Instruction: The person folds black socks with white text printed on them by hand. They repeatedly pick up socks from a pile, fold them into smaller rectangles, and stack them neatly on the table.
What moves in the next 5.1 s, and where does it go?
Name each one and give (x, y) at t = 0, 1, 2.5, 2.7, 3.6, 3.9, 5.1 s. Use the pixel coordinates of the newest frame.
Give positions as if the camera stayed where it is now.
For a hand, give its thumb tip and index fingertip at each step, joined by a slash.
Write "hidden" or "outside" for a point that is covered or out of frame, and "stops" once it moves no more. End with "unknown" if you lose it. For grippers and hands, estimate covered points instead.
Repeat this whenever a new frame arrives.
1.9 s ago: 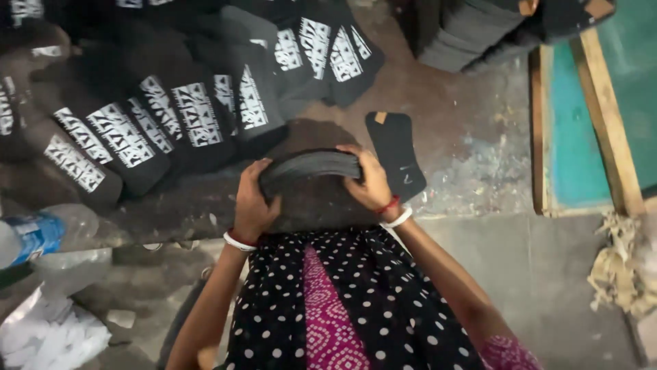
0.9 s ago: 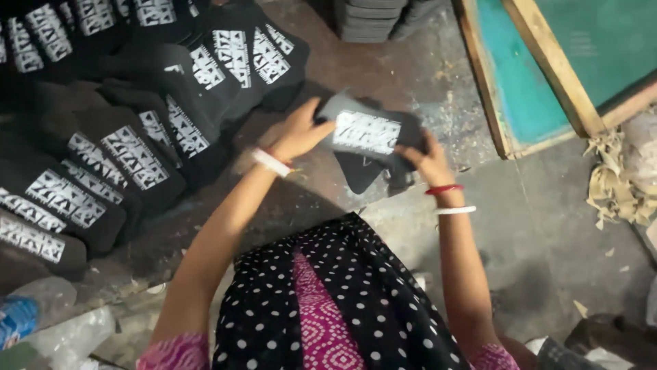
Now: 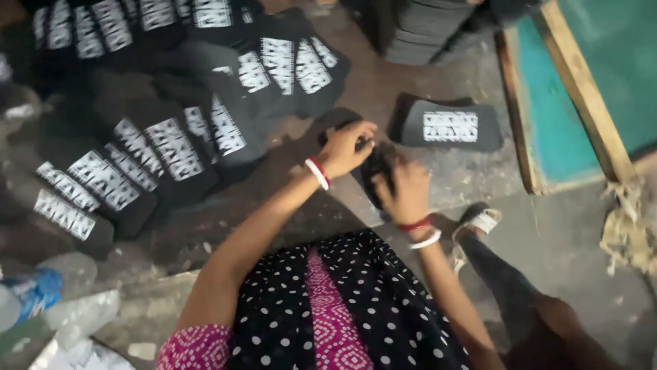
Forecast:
clear plastic water bottle with blue label: (36, 293) (36, 293) (36, 293) (36, 293) (36, 293) (36, 293) (58, 306)
large bunch of black printed socks: (139, 170) (176, 165) (231, 174) (226, 176) (228, 180) (229, 184) (263, 154)
left hand: (372, 143)/(374, 128) (153, 193)/(91, 194) (179, 222)/(130, 219) (177, 220)/(116, 221) (179, 214)/(170, 207) (186, 212)/(182, 205) (135, 256)/(97, 294)
right hand: (378, 179)/(396, 160) (275, 118)/(281, 110) (313, 158)/(325, 137) (318, 149)/(341, 123) (308, 152)/(315, 143) (309, 154)/(308, 138) (319, 129)/(319, 113)

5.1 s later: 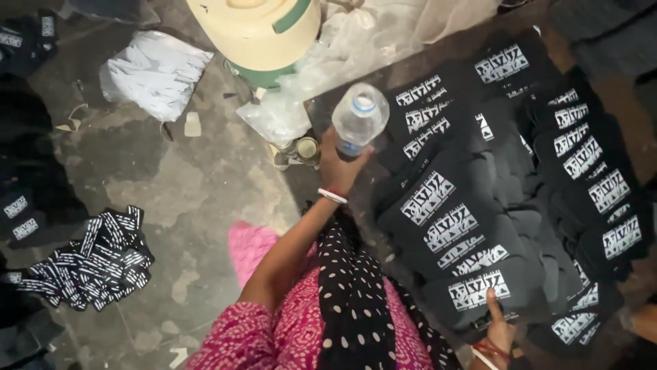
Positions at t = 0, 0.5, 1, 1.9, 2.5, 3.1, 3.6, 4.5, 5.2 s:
clear plastic water bottle with blue label: (357, 121) outside outside outside hidden hidden hidden hidden hidden
large bunch of black printed socks: (459, 242) (455, 249) (454, 246) (452, 246) (475, 249) (481, 265) (473, 246) (444, 232) (457, 245)
left hand: (371, 150)/(336, 124) outside outside (342, 78)/(322, 53) (448, 206)/(448, 188) (445, 205)/(446, 201) (443, 171)/(445, 180) (444, 182)/(434, 193) (467, 215)/(461, 219)
right hand: (490, 294)/(499, 287) (486, 298)/(503, 291) (484, 294)/(505, 289) (482, 294)/(508, 295) (507, 317)/(523, 315) (529, 335)/(546, 333) (535, 333)/(540, 334) (485, 257)/(499, 260) (508, 286)/(500, 285)

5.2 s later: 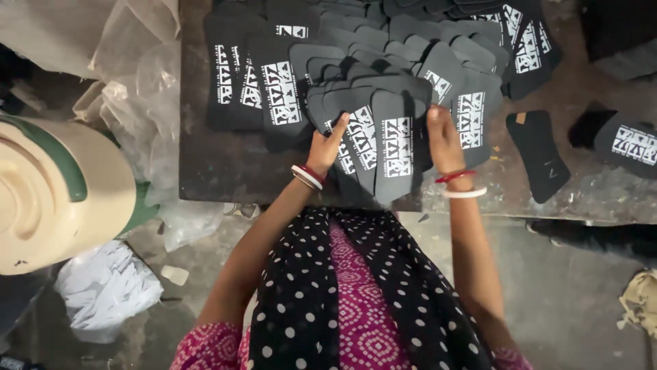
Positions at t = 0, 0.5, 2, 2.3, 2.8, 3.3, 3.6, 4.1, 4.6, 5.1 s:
large bunch of black printed socks: (372, 139) (370, 139) (361, 146) (355, 145) (353, 148) (351, 145) (350, 144) (346, 147) (358, 136) (380, 136)
left hand: (344, 117)/(349, 121) (356, 118)/(361, 122) (352, 126)/(353, 123) (355, 129)/(358, 130) (342, 122)/(353, 131) (340, 123)/(350, 123) (340, 123)/(347, 125) (334, 120)/(345, 134) (334, 120)/(335, 124) (342, 118)/(343, 121)
right hand: (432, 114)/(432, 116) (409, 144)/(423, 135) (403, 131)/(418, 115) (390, 140)/(395, 122) (416, 125)/(430, 115) (412, 144)/(436, 133) (426, 141)/(445, 147) (475, 149)/(482, 145) (403, 154)/(408, 152) (414, 141)/(415, 137)

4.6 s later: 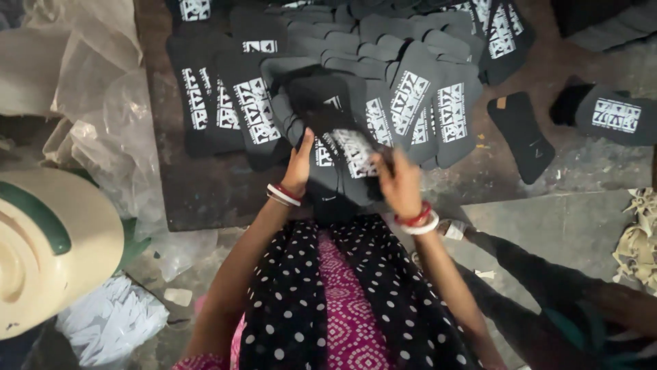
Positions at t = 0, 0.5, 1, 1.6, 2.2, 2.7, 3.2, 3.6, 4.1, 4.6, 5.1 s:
large bunch of black printed socks: (334, 146) (354, 143) (341, 140) (338, 138) (326, 138) (328, 136) (329, 137) (325, 142) (328, 150) stops
left hand: (308, 132)/(312, 136) (314, 131)/(317, 133) (329, 147)/(331, 137) (331, 147)/(331, 136) (337, 145)/(332, 134) (335, 143)/(334, 132) (322, 133)/(327, 127) (322, 137)/(326, 133) (310, 139)/(319, 136) (319, 139)/(322, 136) (306, 136)/(320, 140)
right hand: (377, 160)/(384, 157) (387, 146)/(388, 142) (361, 140)/(396, 114) (355, 166)/(353, 147) (360, 157)/(363, 140) (347, 155)/(359, 133) (402, 145)/(405, 131) (359, 144)/(374, 125) (421, 142)/(428, 138) (388, 128)/(401, 115) (388, 136)/(388, 133)

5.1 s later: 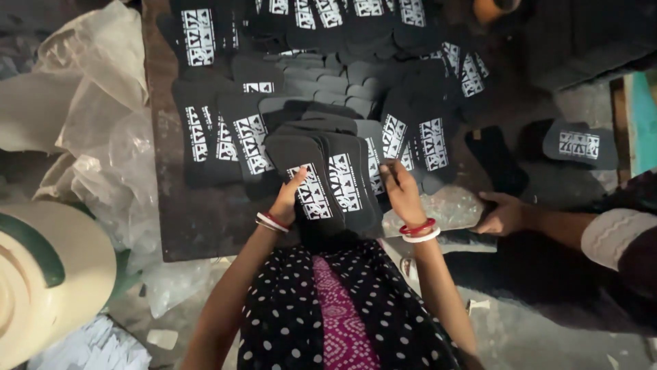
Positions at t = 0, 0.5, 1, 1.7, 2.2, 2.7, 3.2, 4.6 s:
large bunch of black printed socks: (323, 185) (320, 185) (325, 183) (316, 181) (321, 190) (328, 190) (318, 182) (347, 180)
left hand: (304, 170)/(316, 173) (305, 167)/(317, 165) (305, 172)/(315, 167) (285, 168)/(309, 167) (283, 161)/(314, 163) (302, 168)/(326, 175) (279, 160)/(318, 162) (242, 191)/(290, 166)
right hand: (381, 169)/(381, 166) (396, 179)/(395, 171) (394, 158)/(400, 150) (418, 166)/(433, 174) (377, 164)/(395, 143) (384, 178)/(391, 183) (438, 165)/(452, 170) (398, 205)/(395, 176)

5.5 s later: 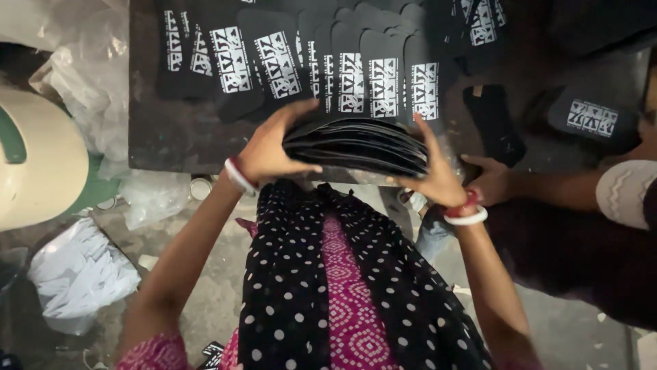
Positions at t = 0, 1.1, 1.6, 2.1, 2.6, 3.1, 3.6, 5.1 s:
large bunch of black printed socks: (356, 146) (362, 140) (348, 142) (350, 134) (348, 142) stops
left hand: (317, 169)/(312, 101) (318, 162)/(326, 110) (314, 162)/(319, 106) (321, 166)/(322, 111) (325, 164)/(326, 117) (327, 162)/(323, 129) (327, 165)/(327, 120) (319, 163)/(317, 130)
right hand: (393, 179)/(414, 116) (394, 170)/(418, 133) (363, 186)/(408, 113) (330, 170)/(339, 101) (345, 138)/(345, 117) (355, 120)/(350, 101) (356, 125)/(347, 114) (361, 115)/(354, 99)

